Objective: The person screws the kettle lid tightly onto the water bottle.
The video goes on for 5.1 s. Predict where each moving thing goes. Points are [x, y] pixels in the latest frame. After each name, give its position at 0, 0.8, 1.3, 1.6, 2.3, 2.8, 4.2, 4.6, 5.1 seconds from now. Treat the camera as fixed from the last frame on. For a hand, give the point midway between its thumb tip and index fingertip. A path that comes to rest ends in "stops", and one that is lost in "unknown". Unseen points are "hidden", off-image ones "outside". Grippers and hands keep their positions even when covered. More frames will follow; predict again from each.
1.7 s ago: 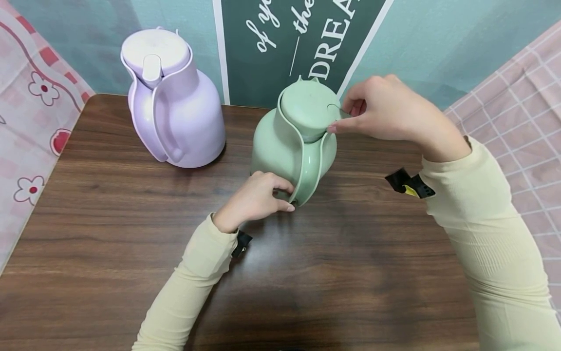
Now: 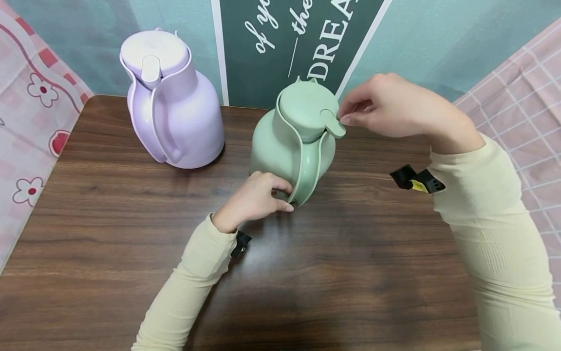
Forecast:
right hand: [348, 122] [340, 107] [339, 109] [338, 106] [338, 109] stops

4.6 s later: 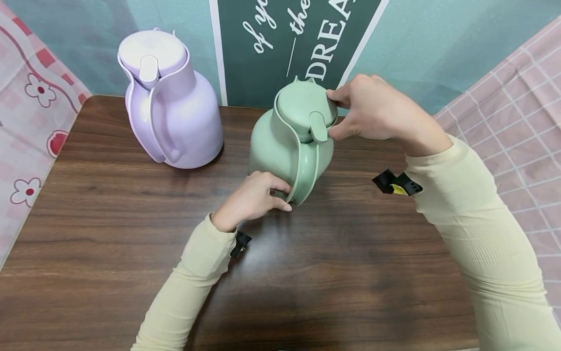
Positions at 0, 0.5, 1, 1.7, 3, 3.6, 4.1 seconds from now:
right hand: [333, 110] [333, 111] [333, 114] [333, 113] [338, 130] [327, 169] [319, 177]

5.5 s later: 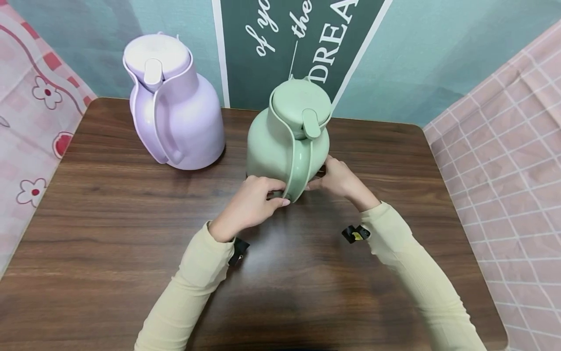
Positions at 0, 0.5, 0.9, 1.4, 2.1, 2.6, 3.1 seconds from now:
green thermos kettle: [288, 147] [280, 139] [273, 132] [267, 125] [261, 118] [261, 115] [261, 113]
green kettle lid with lever: [302, 102] [290, 94] [281, 86] [273, 78] [266, 70] [266, 66] [265, 64]
left hand: [294, 202] [285, 190] [277, 181] [269, 173] [263, 163] [262, 159] [261, 157]
right hand: [313, 173] [304, 166] [299, 161] [294, 155] [289, 147] [288, 143] [288, 140]

